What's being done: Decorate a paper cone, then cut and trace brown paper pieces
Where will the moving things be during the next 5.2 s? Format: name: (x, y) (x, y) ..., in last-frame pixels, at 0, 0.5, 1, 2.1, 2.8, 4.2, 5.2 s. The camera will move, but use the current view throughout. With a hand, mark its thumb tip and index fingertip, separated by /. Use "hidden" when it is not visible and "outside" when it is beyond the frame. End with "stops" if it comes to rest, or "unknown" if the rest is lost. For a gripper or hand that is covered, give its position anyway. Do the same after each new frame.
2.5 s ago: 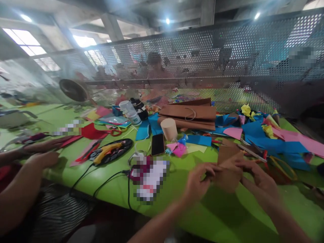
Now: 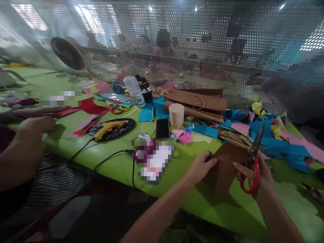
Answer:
brown paper piece: (226, 169) (222, 156) (219, 158) (223, 157) (223, 158) (222, 158) (225, 163)
red and yellow handled scissors: (252, 162) (267, 172) (260, 188) (250, 185) stops
left hand: (218, 160)/(215, 163) (210, 154)/(208, 158) (207, 152)/(207, 156) (210, 154)/(210, 159) (210, 154)/(209, 159) (209, 154)/(209, 158) (213, 157)/(213, 160)
right hand: (233, 164)/(245, 155) (253, 172)/(254, 161) (253, 199)/(247, 188) (241, 188)/(238, 184) (240, 188)/(238, 186) (239, 188)/(240, 187) (241, 189)/(236, 180)

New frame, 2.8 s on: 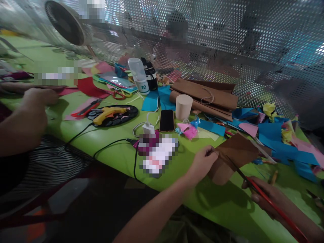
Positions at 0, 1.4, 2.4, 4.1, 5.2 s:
brown paper piece: (232, 158) (230, 158) (234, 164) (233, 165) (223, 172)
red and yellow handled scissors: (256, 188) (255, 187) (255, 188) hidden (253, 182)
right hand: (247, 192)/(243, 188) (246, 191)/(244, 188) (247, 192)/(240, 182) unknown

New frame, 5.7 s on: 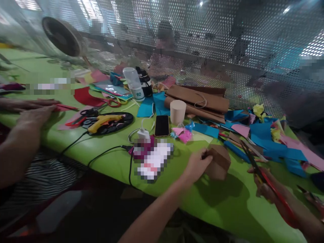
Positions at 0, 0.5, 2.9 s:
brown paper piece: (217, 166) (201, 156) (227, 147)
red and yellow handled scissors: (263, 178) hidden (275, 174)
left hand: (210, 158)/(213, 157) (195, 149)/(197, 139) (225, 148)/(221, 144)

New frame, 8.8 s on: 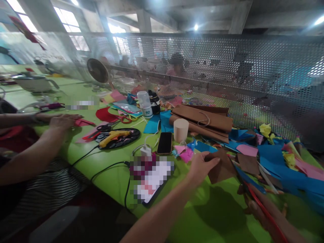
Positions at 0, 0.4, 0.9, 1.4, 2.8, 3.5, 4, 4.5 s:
brown paper piece: (222, 167) (223, 169) (223, 170) (224, 169) (226, 172) (226, 173) (227, 175) (222, 169)
red and yellow handled scissors: hidden (252, 192) (252, 192) (253, 193) (253, 194) (252, 195) (253, 195) (276, 191)
left hand: (221, 160)/(217, 163) (222, 163)/(220, 165) (225, 163)/(220, 166) (225, 163)/(219, 166) (229, 165)/(221, 170) (227, 165)/(220, 170) (228, 168)/(223, 172) (225, 163)/(220, 165)

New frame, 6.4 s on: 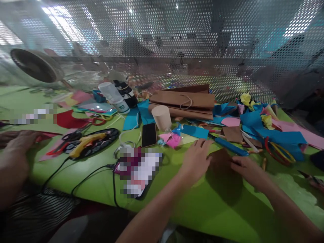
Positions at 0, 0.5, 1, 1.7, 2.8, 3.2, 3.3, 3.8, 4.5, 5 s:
brown paper piece: (220, 162) (221, 177) (220, 181) stops
yellow pencil: (264, 164) (264, 164) (243, 159) (213, 152) (219, 151) (221, 152) (222, 153) (226, 156) (232, 160) (230, 149)
left hand: (210, 158)/(214, 146) (221, 205)/(222, 184) (225, 212)/(222, 185) (228, 213)/(223, 188) (228, 215)/(222, 187) (228, 216)/(221, 187) (227, 216)/(221, 187) stops
right hand: (225, 162)/(235, 172) (256, 161)/(249, 158) unknown

